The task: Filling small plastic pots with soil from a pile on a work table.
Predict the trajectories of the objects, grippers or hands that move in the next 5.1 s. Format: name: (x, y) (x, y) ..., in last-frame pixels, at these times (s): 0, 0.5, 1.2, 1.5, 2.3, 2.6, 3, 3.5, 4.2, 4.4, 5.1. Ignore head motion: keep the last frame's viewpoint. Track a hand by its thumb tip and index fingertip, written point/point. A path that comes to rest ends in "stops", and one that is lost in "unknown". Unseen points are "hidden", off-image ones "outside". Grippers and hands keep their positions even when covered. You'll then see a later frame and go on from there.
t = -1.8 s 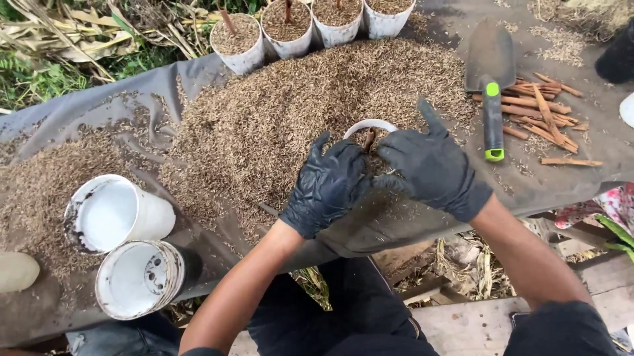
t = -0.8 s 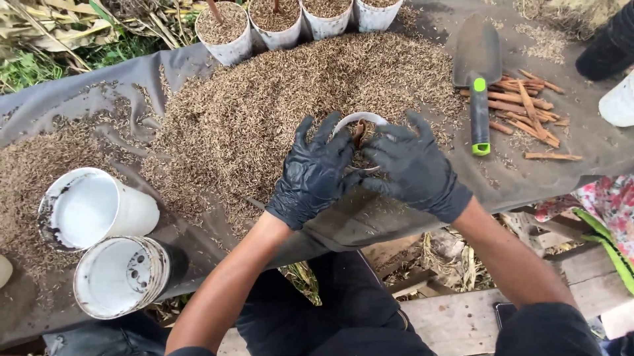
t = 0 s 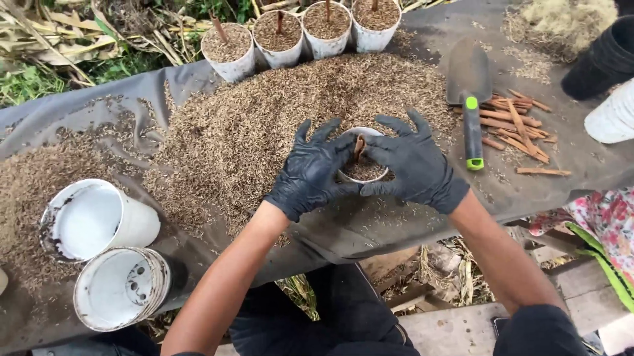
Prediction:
left hand: (362, 196)/(362, 149) (360, 200)/(352, 161) (361, 185)/(351, 179) (366, 188)/(355, 170) (366, 191)/(345, 181) (364, 169)/(354, 154) (364, 174)/(363, 141) (363, 181)/(347, 161) (374, 192)/(352, 164) (361, 177)/(352, 170) (362, 173)/(356, 167)
right hand: (359, 198)/(365, 152) (366, 195)/(384, 157) (362, 188)/(379, 177) (364, 191)/(374, 173) (363, 194)/(378, 174) (364, 194)/(371, 152) (362, 189)/(365, 147) (365, 195)/(380, 162) (372, 189)/(379, 173) (371, 188)/(378, 177) (373, 183)/(379, 177)

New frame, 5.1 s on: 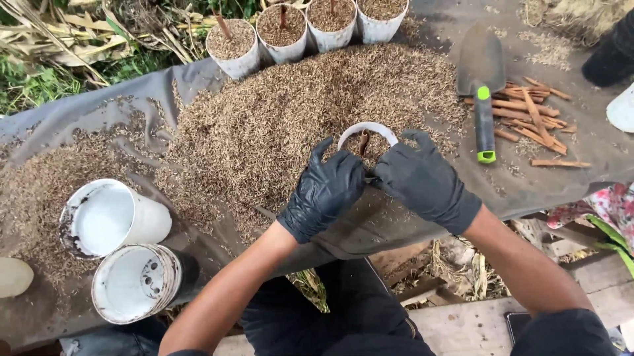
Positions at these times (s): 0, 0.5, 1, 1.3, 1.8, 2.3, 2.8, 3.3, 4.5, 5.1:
left hand: (368, 170)/(361, 164) (363, 171)/(362, 156) (359, 165)/(367, 149) (367, 185)/(361, 144) (374, 180)/(365, 143) (368, 163)/(358, 158) (366, 174)/(359, 173) (369, 176)/(362, 169) (373, 176)/(358, 145) (366, 179)/(350, 165)
right hand: (380, 179)/(385, 173) (377, 185)/(382, 163) (369, 188)/(375, 143) (366, 192)/(369, 148) (365, 199)/(373, 148) (376, 191)/(390, 159) (366, 188)/(379, 174) (368, 190)/(382, 167) (372, 191)/(379, 153) (372, 188)/(388, 162)

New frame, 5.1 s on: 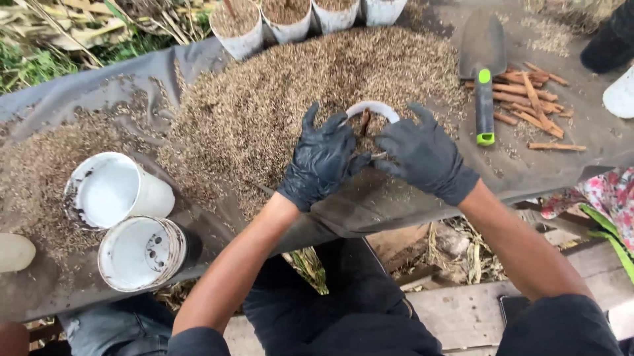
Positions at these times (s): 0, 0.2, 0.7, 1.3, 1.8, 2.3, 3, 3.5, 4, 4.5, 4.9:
white plastic pot with a cutting: (371, 130) (370, 131) (369, 130) (369, 130) (371, 125) (373, 131) (368, 132) (376, 130) (368, 124) (374, 131) (378, 115)
left hand: (367, 158)/(351, 144) (366, 148)/(359, 134) (295, 67)/(279, 44) (358, 141)/(341, 83) (397, 146)/(353, 84) (397, 155)/(364, 102) (365, 162)/(358, 118) (371, 154)/(357, 111) (374, 152)/(349, 101) (398, 161)/(353, 91) (412, 129)/(347, 66)
right hand: (371, 168)/(388, 143) (377, 155)/(384, 131) (389, 34)/(385, 28) (374, 80)/(380, 60) (388, 63)/(357, 72) (422, 102)/(368, 82) (364, 174)/(369, 124) (396, 98)/(407, 64) (373, 98)/(365, 81) (387, 63)/(392, 56) (364, 72)/(376, 54)

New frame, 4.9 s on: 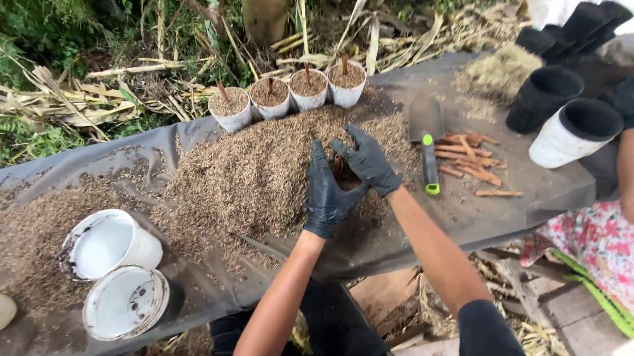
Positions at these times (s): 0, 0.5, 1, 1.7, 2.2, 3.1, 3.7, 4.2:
white plastic pot with a cutting: (344, 171) (341, 174) (343, 181) (334, 178) stops
left hand: (372, 181)/(315, 135) (368, 182)/(310, 142) (367, 196)/(318, 149) (358, 193)/(311, 150) (357, 196)/(319, 149) (339, 205)/(327, 174) (339, 221)/(334, 187) (359, 201)/(319, 152)
right hand: (330, 139)/(340, 126) (352, 140)/(327, 145) (358, 156)/(339, 134) (369, 145)/(361, 133) (358, 167)/(342, 139) (349, 189)/(340, 153) (339, 161)/(335, 157) (331, 155)/(329, 141)

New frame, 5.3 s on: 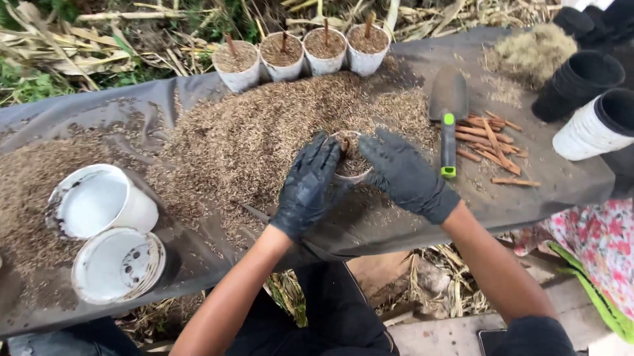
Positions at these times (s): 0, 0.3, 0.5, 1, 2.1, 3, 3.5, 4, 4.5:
left hand: (350, 191)/(341, 147) (360, 201)/(351, 163) (351, 199)/(341, 158) (349, 191)/(337, 137) (348, 182)/(344, 136) (346, 185)/(348, 145) (341, 175)/(339, 148) (346, 195)/(348, 163) (350, 195)/(351, 160)
right hand: (359, 185)/(358, 144) (347, 206)/(352, 159) (355, 198)/(356, 147) (352, 189)/(350, 139) (347, 191)/(350, 142) (344, 190)/(346, 144) (353, 186)/(355, 153) (355, 184)/(350, 159) (351, 181)/(357, 138)

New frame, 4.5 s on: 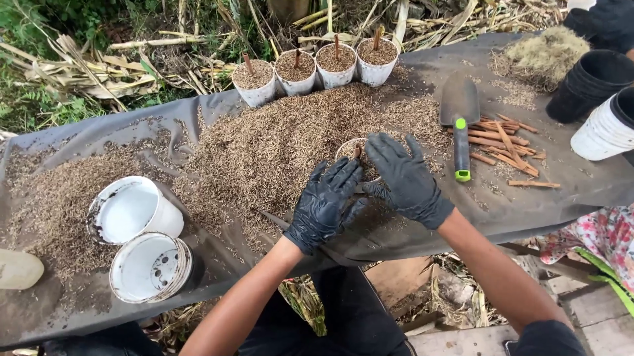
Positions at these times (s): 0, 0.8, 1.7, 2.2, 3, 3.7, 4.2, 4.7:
left hand: (363, 202)/(362, 168) (363, 196)/(359, 151) (364, 192)/(362, 150) (360, 173)/(353, 139) (360, 156)/(359, 147) (358, 154)/(357, 151) (357, 155)/(356, 149) (352, 157)/(354, 139)
right hand: (363, 189)/(367, 147) (360, 195)/(359, 156) (365, 195)/(366, 160) (374, 175)/(388, 131) (372, 169)/(370, 135) (365, 170)/(368, 138) (359, 179)/(362, 148) (364, 159)/(367, 150)

